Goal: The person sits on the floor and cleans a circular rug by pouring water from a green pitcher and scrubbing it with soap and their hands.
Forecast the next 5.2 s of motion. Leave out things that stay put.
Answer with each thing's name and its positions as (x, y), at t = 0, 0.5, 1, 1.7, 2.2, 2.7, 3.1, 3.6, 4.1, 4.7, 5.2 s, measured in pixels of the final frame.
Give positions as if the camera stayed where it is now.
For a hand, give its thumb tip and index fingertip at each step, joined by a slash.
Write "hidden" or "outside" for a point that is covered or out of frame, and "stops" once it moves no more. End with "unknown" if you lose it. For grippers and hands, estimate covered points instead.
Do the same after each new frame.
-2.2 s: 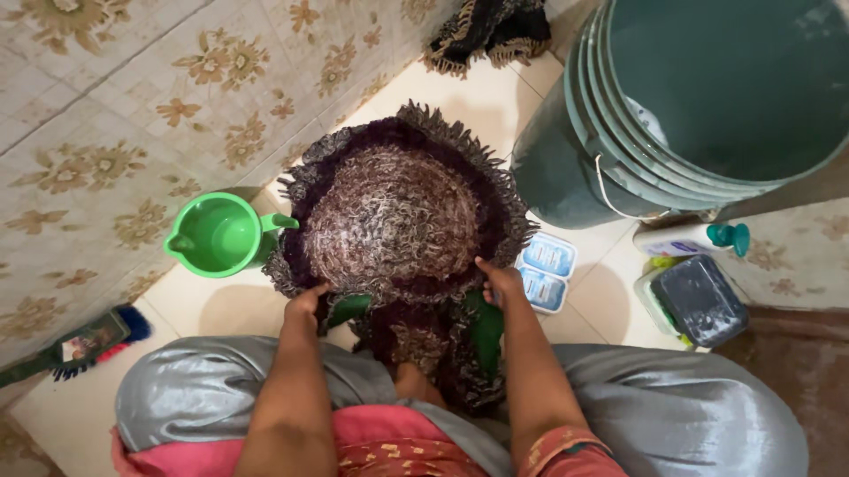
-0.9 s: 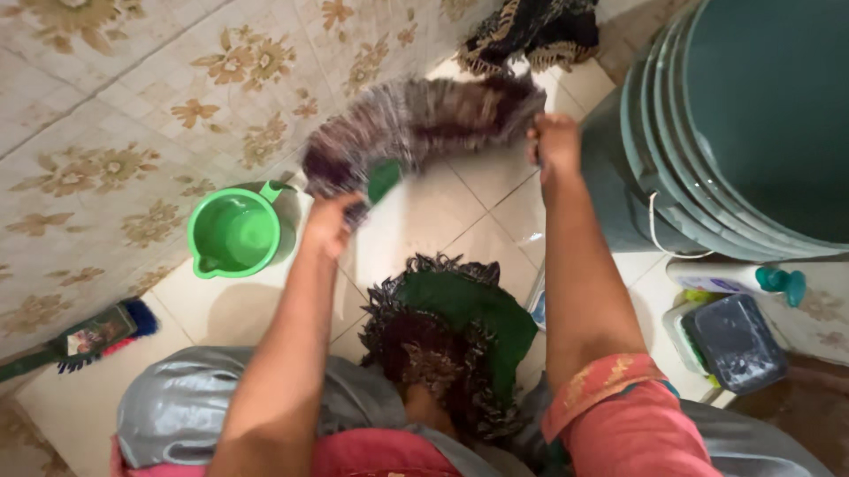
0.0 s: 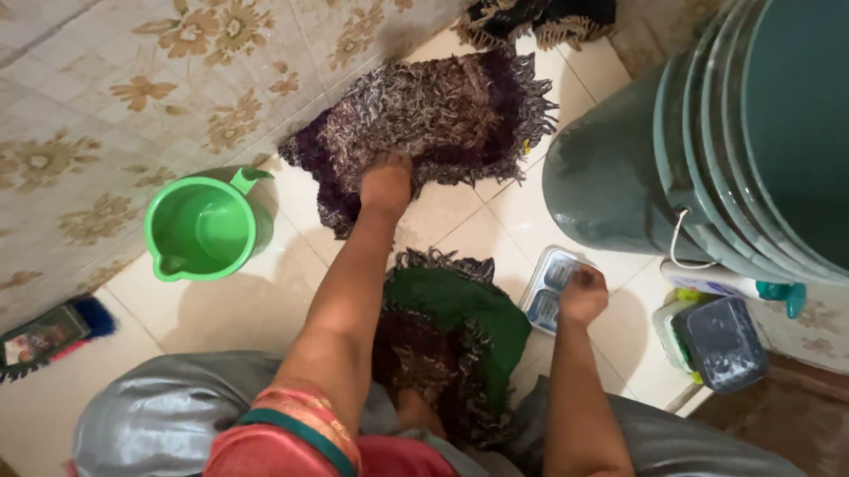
round shaggy purple and brown rug: (422, 126) (410, 151) stops
small piece of soap: (578, 276) (510, 247) hidden hidden hidden hidden hidden hidden hidden hidden hidden
left hand: (402, 176)/(403, 166) (445, 259)/(443, 236) (382, 251)/(360, 213) (385, 268)/(387, 237) (392, 267)/(379, 223) (397, 267)/(380, 223) (398, 266)/(382, 222) (396, 266)/(381, 223) (398, 262)/(383, 218) (388, 246)/(384, 209) (389, 245)/(381, 212)
right hand: (579, 271)/(581, 268) (497, 241)/(509, 234) (466, 218)/(484, 218) (376, 267)/(390, 213) (365, 295)/(387, 233) (382, 298)/(407, 243) (386, 278)/(422, 227) (401, 276)/(435, 231) (413, 245)/(454, 210) (392, 239)/(401, 208) (402, 230)/(410, 208)

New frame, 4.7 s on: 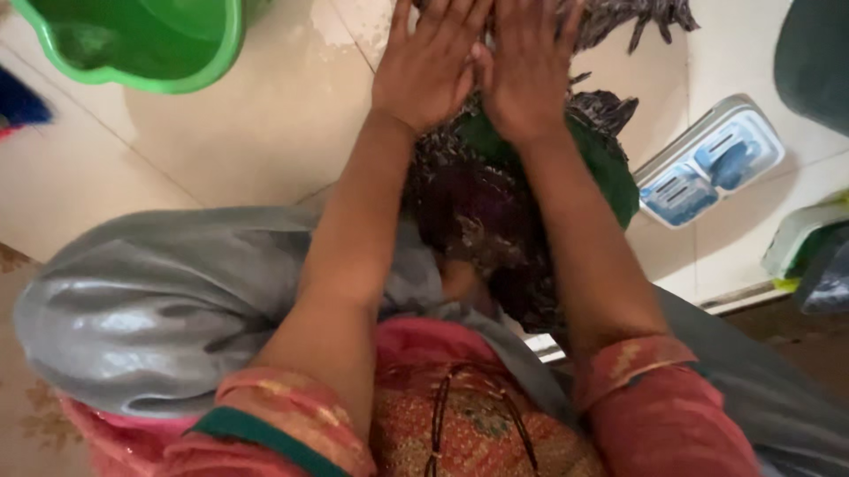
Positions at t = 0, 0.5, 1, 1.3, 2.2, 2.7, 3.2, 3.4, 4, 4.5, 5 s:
right hand: (482, 44)/outside (507, 31)/outside (514, 34)/outside outside outside outside outside (483, 22)/outside (532, 7)/outside (537, 9)/outside (528, 12)/outside

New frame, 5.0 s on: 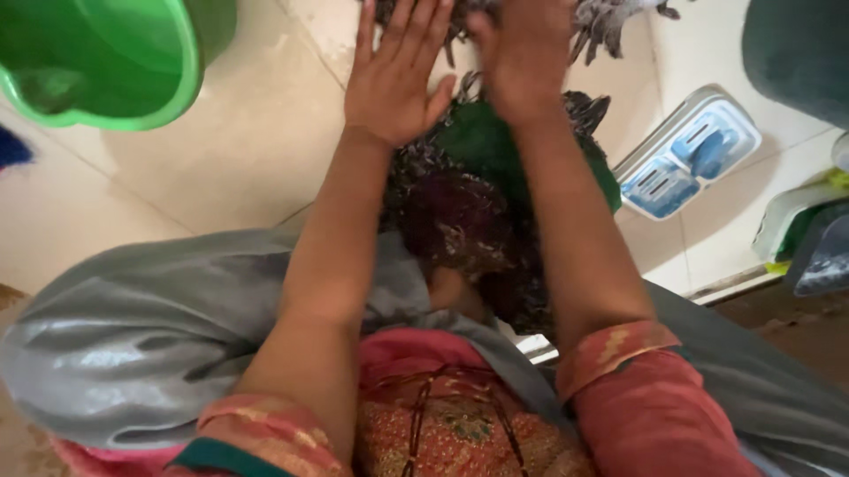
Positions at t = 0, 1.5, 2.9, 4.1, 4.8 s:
green plastic pitcher: (100, 53) (100, 53) outside (401, 129) (248, 23)
left hand: (451, 76)/outside (448, 83)/(445, 1) (275, 23)/outside (359, 127)/(334, 110) (165, 22)/(137, 2)
right hand: (487, 20)/outside (467, 40)/outside (500, 141)/(533, 61) (373, 80)/(364, 82) outside

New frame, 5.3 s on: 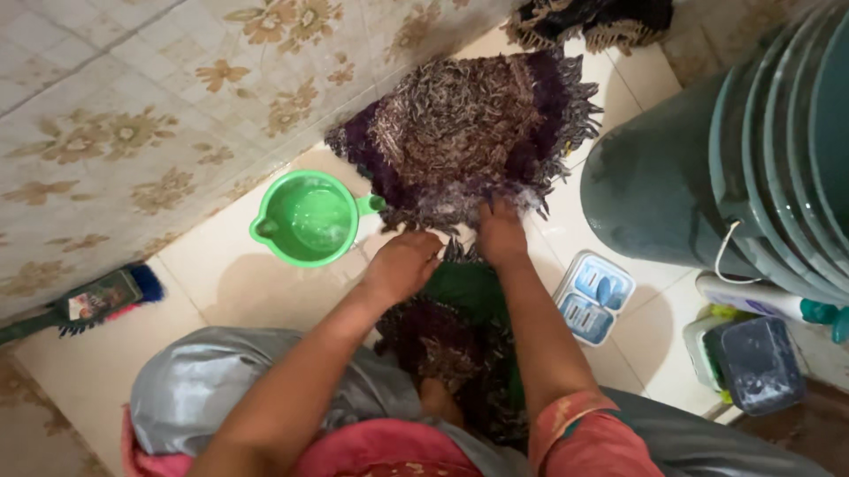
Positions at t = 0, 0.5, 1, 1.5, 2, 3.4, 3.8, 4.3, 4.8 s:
round shaggy purple and brown rug: (460, 133) (462, 132) (451, 136) (452, 152) (459, 152) (501, 149) (503, 130) (485, 141) (493, 148)
left hand: (428, 259)/(432, 234) (370, 189)/(333, 175) (365, 188)/(365, 191) (368, 195)/(327, 171) (422, 140)/(406, 130) (478, 93)/(478, 83) (504, 79)/(513, 23) (385, 193)/(356, 184) (389, 197)/(367, 178)
right hand: (484, 223)/(482, 201) (492, 218)/(489, 213) (539, 227)/(534, 217) (500, 251)/(502, 234) (472, 269)/(486, 233) (472, 264)/(484, 226) (474, 269)/(485, 229) (529, 212)/(552, 211) (544, 260)/(561, 265)

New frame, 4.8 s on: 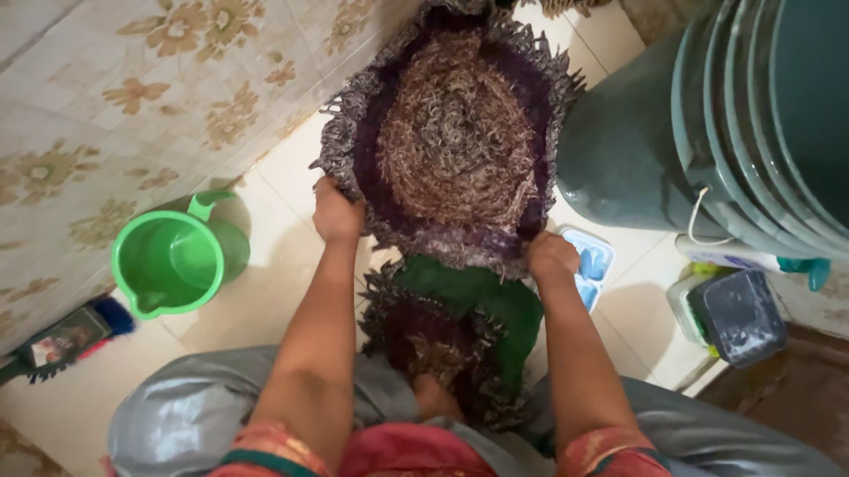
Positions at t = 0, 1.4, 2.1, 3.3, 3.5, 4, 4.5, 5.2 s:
round shaggy purple and brown rug: (454, 139) (433, 146) stops
left hand: (357, 199)/(332, 182) (380, 261)/(343, 225) (373, 250)/(334, 216) (395, 258)/(336, 213) (395, 258)/(335, 214) (394, 257)/(337, 211) (394, 262)/(342, 216) (391, 261)/(327, 223)
right hand: (525, 243)/(542, 246) (367, 212)/(372, 167) (364, 238)/(355, 197) (358, 238)/(348, 198) (376, 190)/(387, 148) (359, 214)/(360, 171) (348, 239)/(346, 194) (322, 248)/(317, 192)

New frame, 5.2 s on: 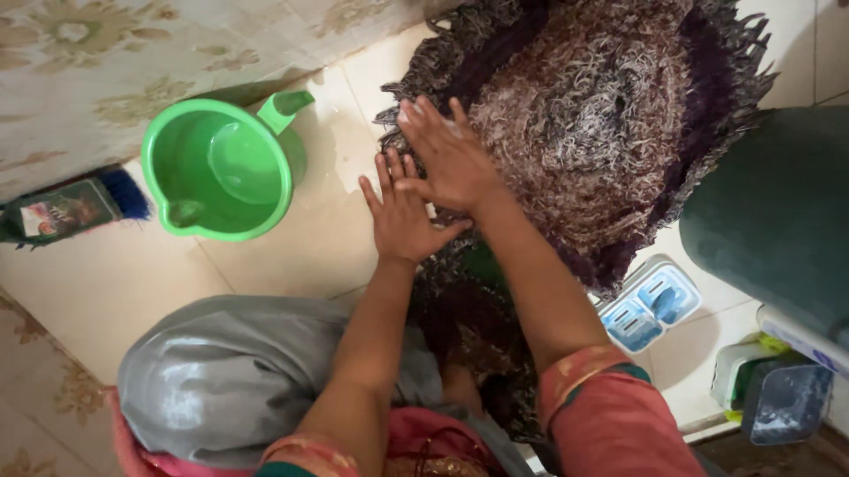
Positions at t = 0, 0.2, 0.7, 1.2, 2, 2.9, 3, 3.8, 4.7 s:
left hand: (463, 222)/(402, 157) (449, 213)/(403, 152) (457, 222)/(409, 154) (463, 221)/(404, 154) (464, 221)/(409, 152) (432, 206)/(410, 150) (444, 213)/(410, 152) (462, 223)/(405, 156) (462, 220)/(404, 152)
right hand: (400, 190)/(406, 120) (407, 227)/(416, 150) (379, 192)/(398, 116) (380, 162)/(404, 85) (379, 154)/(407, 78) (397, 225)/(421, 151) (398, 199)/(416, 131) (409, 95)/(436, 27) (425, 90)/(447, 26)

